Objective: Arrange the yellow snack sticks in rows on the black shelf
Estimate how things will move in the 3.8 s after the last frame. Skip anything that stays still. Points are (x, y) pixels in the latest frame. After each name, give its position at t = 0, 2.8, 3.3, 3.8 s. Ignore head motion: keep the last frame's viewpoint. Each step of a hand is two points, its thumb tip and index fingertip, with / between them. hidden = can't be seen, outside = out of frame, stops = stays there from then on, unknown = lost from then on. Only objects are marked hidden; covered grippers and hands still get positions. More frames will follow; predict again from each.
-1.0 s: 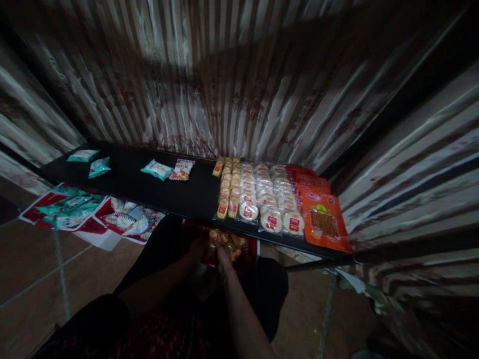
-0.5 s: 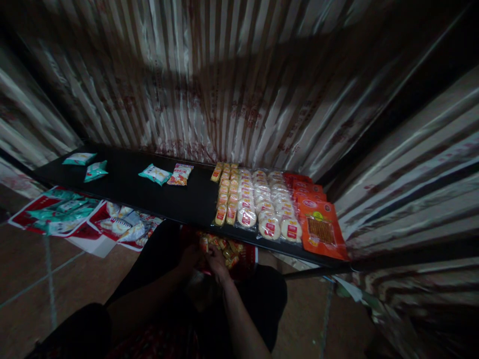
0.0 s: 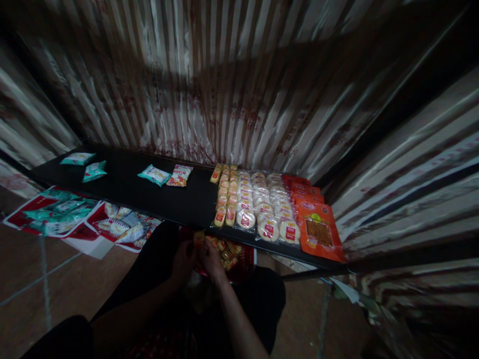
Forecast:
yellow wrapped snack stick: (198, 241) (212, 181) (215, 179) (216, 179)
left hand: (194, 250)/(193, 244) (211, 188)/(210, 184) unknown

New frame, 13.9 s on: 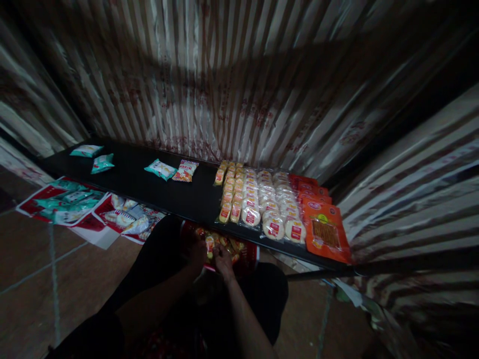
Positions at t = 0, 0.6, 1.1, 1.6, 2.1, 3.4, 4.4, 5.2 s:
yellow wrapped snack stick: (210, 246) (205, 236) (204, 218) (208, 198) (211, 193) (220, 181) (221, 179) (223, 177)
right hand: (215, 248)/(211, 246) (209, 243)/(207, 237) (208, 225)/(209, 215) (210, 208)/(209, 194) (212, 197)/(212, 193) (215, 188)/(214, 179) (228, 181)/(231, 174) (231, 183)/(234, 178)

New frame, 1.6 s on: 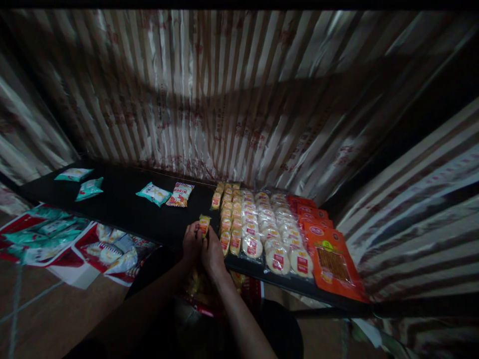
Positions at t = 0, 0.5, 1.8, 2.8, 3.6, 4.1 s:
yellow wrapped snack stick: (204, 226) (207, 219) (216, 206) (217, 203) (219, 201) (218, 209)
left hand: (199, 231)/(201, 224) (204, 225)/(204, 217) (212, 213)/(214, 205) (215, 197)/(212, 192) (218, 200)/(217, 194) (209, 214)/(213, 211)
right hand: (206, 240)/(205, 223) (208, 226)/(208, 220) (212, 215)/(210, 204) (224, 207)/(228, 199) (228, 208)/(230, 202) (230, 217)/(230, 211)

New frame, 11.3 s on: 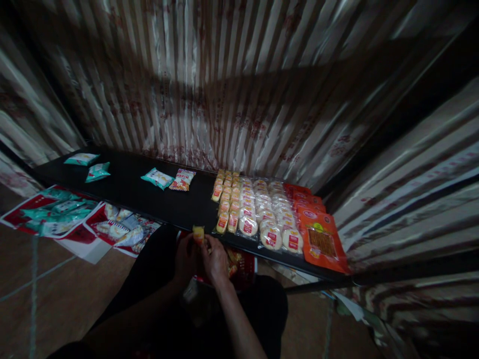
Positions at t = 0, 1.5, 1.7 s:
yellow wrapped snack stick: (198, 236) (216, 199) (217, 199)
left hand: (194, 244)/(195, 236) (212, 206)/(214, 198) (213, 205)/(215, 199)
right hand: (205, 244)/(202, 237) (212, 209)/(207, 201) (214, 208)/(210, 200)

